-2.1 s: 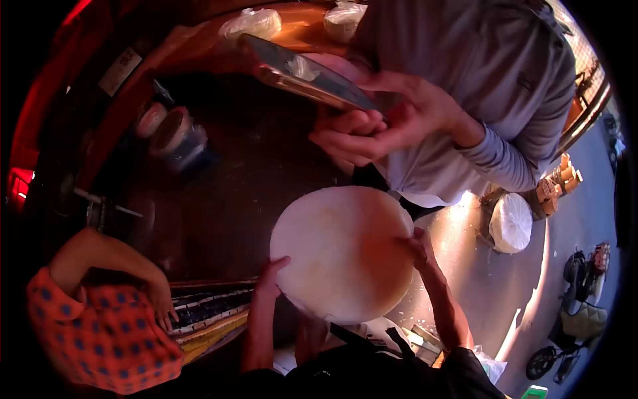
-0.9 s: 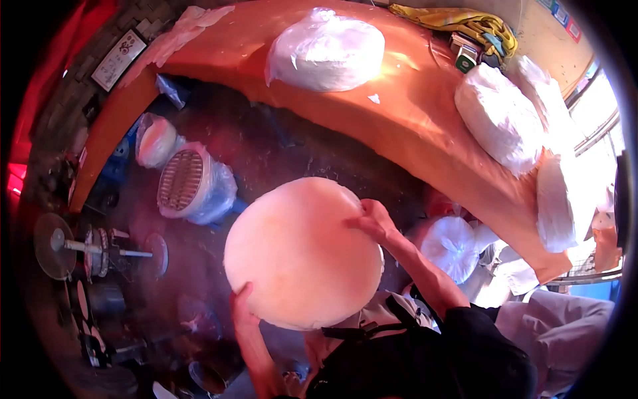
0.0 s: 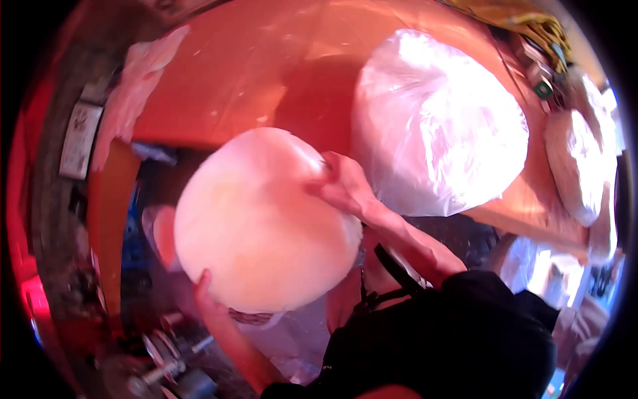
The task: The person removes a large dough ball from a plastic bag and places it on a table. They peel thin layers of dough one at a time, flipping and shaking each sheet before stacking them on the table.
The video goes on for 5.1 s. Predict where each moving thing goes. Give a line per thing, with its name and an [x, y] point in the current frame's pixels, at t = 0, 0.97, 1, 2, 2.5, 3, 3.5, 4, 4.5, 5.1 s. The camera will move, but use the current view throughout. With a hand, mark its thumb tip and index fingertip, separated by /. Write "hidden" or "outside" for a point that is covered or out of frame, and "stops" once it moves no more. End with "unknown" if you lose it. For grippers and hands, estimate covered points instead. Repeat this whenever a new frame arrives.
large stack of round dough sheets: [267, 219] [289, 95] [291, 93] [291, 93] [291, 93] [290, 95] [289, 96] [291, 104] stops
white plastic bag of dough sheets: [439, 125] [437, 113] [437, 116] [492, 143] [528, 172] [493, 145] stops
thin round dough sheets: hidden hidden hidden hidden hidden hidden [295, 98] [251, 40] [213, 6] [248, 33]
left hand: [207, 268]/[206, 255] [302, 74]/[304, 61] [325, 74]/[329, 63] [439, 89]/[444, 102] [501, 134]/[488, 121] [280, 143]/[281, 126] [257, 113]/[264, 105] [210, 27]/[215, 24] outside [231, 93]/[234, 80]
right hand: [309, 185]/[318, 168] [466, 164]/[504, 170] [476, 176]/[513, 188] [543, 198]/[540, 194] [556, 232]/[558, 234] [320, 133]/[325, 137] [319, 108]/[310, 110] [305, 125]/[314, 130] [302, 120]/[315, 127] [291, 115]/[304, 119]

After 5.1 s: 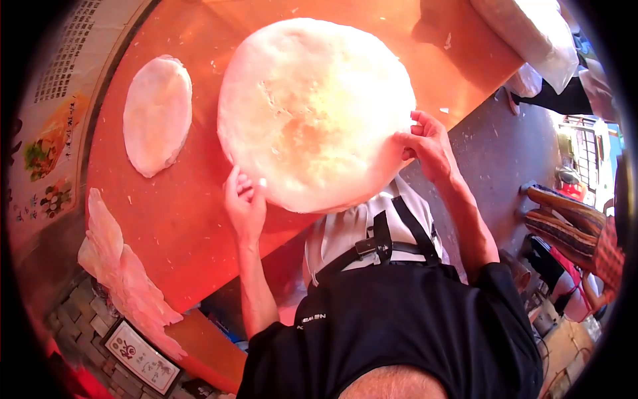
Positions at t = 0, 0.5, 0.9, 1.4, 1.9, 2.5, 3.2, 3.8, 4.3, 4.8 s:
large stack of round dough sheets: [316, 115] [310, 123] [320, 119] [329, 113] [333, 116] [331, 112] [332, 127] [323, 120] [326, 116] [318, 114]
thin round dough sheets: hidden hidden hidden [330, 111] [312, 95] [181, 201] [177, 221] stops
thin round dough sheets: hidden hidden hidden hidden hidden hidden [269, 97] [169, 155] stops
thin round dough sheets: hidden hidden hidden hidden hidden hidden hidden hidden [338, 103] [103, 119]
left hand: [265, 179]/[239, 163] [236, 194]/[246, 178] [369, 207]/[346, 163] [356, 190]/[355, 162] [290, 152]/[285, 131] [161, 241]/[152, 241] [236, 133]/[227, 122] [232, 187]/[219, 172] [330, 157]/[341, 140] [74, 182]/[73, 180]
right hand: [396, 129]/[399, 119] [413, 135]/[424, 120] [430, 135]/[415, 137] [416, 127]/[405, 135] [393, 147]/[398, 131] [396, 138]/[396, 125] [414, 144]/[412, 138] [423, 132]/[406, 134] [416, 125]/[398, 132] [415, 140]/[406, 139]

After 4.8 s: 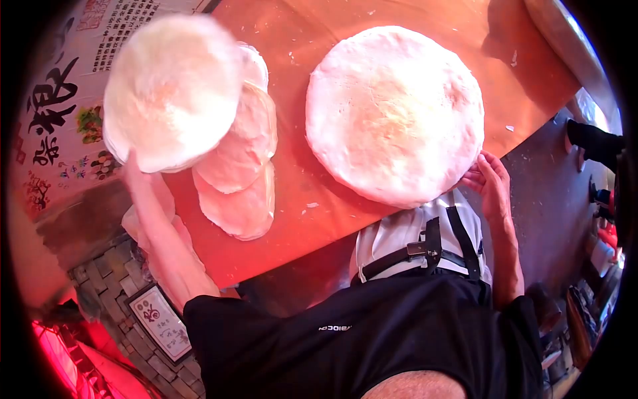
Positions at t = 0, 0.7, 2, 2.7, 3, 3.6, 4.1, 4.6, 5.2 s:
large stack of round dough sheets: [394, 117] [410, 116] [401, 113] [414, 113] [410, 114] [404, 124] [404, 113] [416, 90] [427, 70]
thin round dough sheets: [172, 94] [191, 112] stops
thin round dough sheets: hidden [382, 109] [200, 23] [246, 35] stops
thin round dough sheets: hidden hidden hidden [393, 99] [391, 100] [368, 83] [249, 180] stops
left hand: [135, 147]/[133, 146] [434, 166]/[437, 140] [131, 70]/[131, 70] [435, 140]/[435, 130] [420, 129]/[424, 127] [368, 116]/[371, 114] [247, 241]/[239, 242] [396, 114]/[387, 103] [357, 127]/[387, 109]
right hand: [482, 154]/[474, 152] [488, 139]/[468, 144] [465, 151]/[466, 139] [490, 117]/[490, 112] [489, 87]/[479, 96] [462, 94]/[466, 100] [462, 91]/[463, 95] [451, 75]/[444, 64] [433, 156]/[435, 139]

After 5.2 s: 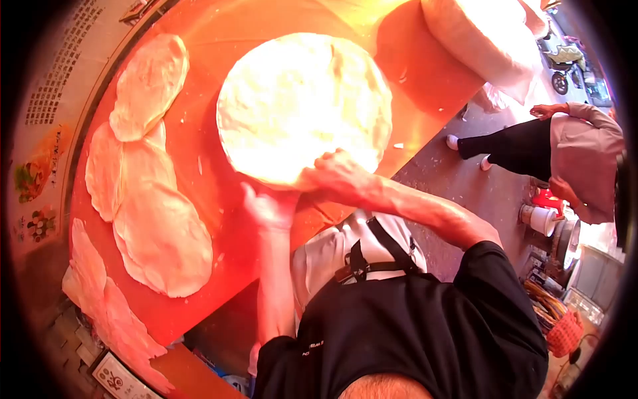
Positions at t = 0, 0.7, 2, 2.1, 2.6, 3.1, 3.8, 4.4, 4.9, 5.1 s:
large stack of round dough sheets: [304, 110] [288, 120] [286, 144] [289, 137] [292, 126] [282, 115] [271, 126] [274, 131] [288, 142] [287, 137]
thin round dough sheets: hidden [283, 117] [351, 36] [374, 18] outside [393, 6] stops
thin round dough sheets: hidden hidden hidden hidden hidden hidden [284, 128] [285, 121] [294, 97] [369, 27]
left hand: [243, 179]/[269, 155] [269, 170]/[276, 154] [247, 195]/[246, 185] [242, 194]/[245, 184] [233, 197]/[240, 178] [262, 178]/[246, 157] [241, 189]/[245, 171] [238, 184]/[243, 167] [249, 193]/[244, 181] [249, 193]/[247, 182]
right hand: [317, 193]/[318, 177] [298, 174]/[299, 159] [395, 13]/[391, 21] outside outside [284, 155]/[283, 154] [271, 176]/[272, 171] [277, 150]/[277, 149] [311, 78]/[311, 80] outside

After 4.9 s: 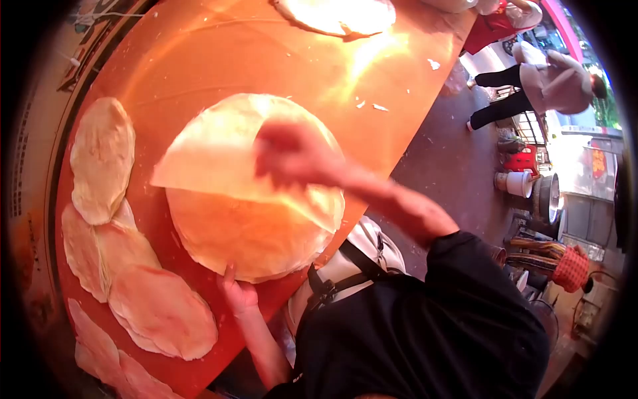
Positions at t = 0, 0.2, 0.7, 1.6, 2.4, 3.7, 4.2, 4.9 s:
large stack of round dough sheets: [254, 199] [252, 193] [260, 182] [240, 200] [237, 205] [252, 195] [251, 187] [258, 189]
thin round dough sheets: [249, 155] [318, 56] [374, 68] stops
thin round dough sheets: hidden hidden hidden [227, 207] [220, 217] [259, 140] [410, 22] [416, 46]
left hand: [231, 262]/[223, 249] [231, 262]/[225, 248] [225, 271]/[218, 245] [231, 262]/[223, 241] [233, 271]/[227, 249] [226, 258]/[221, 247] [225, 263]/[223, 249] [245, 272]/[227, 251]
right hand: [265, 156]/[265, 157] [397, 15]/[398, 15] [331, 123]/[328, 103] [249, 247]/[252, 246] [246, 258]/[245, 252] [270, 142]/[268, 143] [445, 46]/[444, 47] [361, 115]/[364, 117]

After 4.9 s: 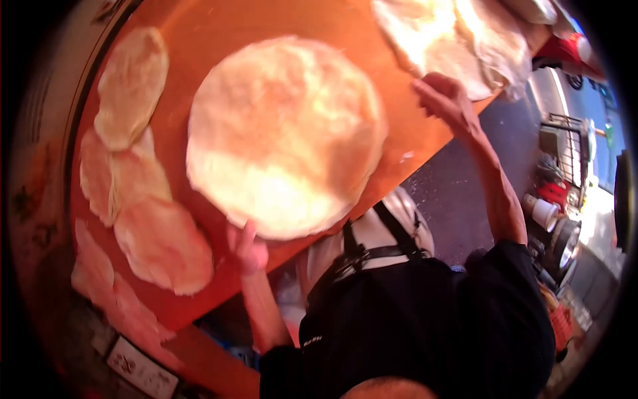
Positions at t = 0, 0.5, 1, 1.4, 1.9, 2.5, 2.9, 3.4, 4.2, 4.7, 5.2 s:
large stack of round dough sheets: [286, 138] [260, 157] [271, 150] [285, 149] [286, 135] [272, 131] [277, 141] [271, 157] [258, 158] [250, 169] [260, 156]
thin round dough sheets: hidden [246, 165] [257, 143] [284, 80] outside outside outside hidden hidden hidden hidden
thin round dough sheets: hidden hidden hidden hidden hidden [274, 120] [272, 118] [374, 41] [422, 65] stops
left hand: [252, 222]/[238, 196] [246, 221]/[240, 191] [254, 217]/[244, 195] [254, 214]/[245, 198] [244, 219]/[245, 202] [263, 192]/[243, 169] [259, 207]/[249, 191] [229, 230]/[229, 214] [255, 228]/[245, 208] [248, 229]/[245, 215] [249, 229]/[245, 216]
right hand: [417, 86]/[419, 90] [261, 218]/[262, 203] [273, 180]/[274, 174] [344, 47]/[341, 58] outside [283, 202]/[275, 172] [274, 168]/[276, 166] [475, 9]/[463, 12] [357, 117]/[358, 94] [264, 219]/[267, 217] [267, 232]/[265, 212]

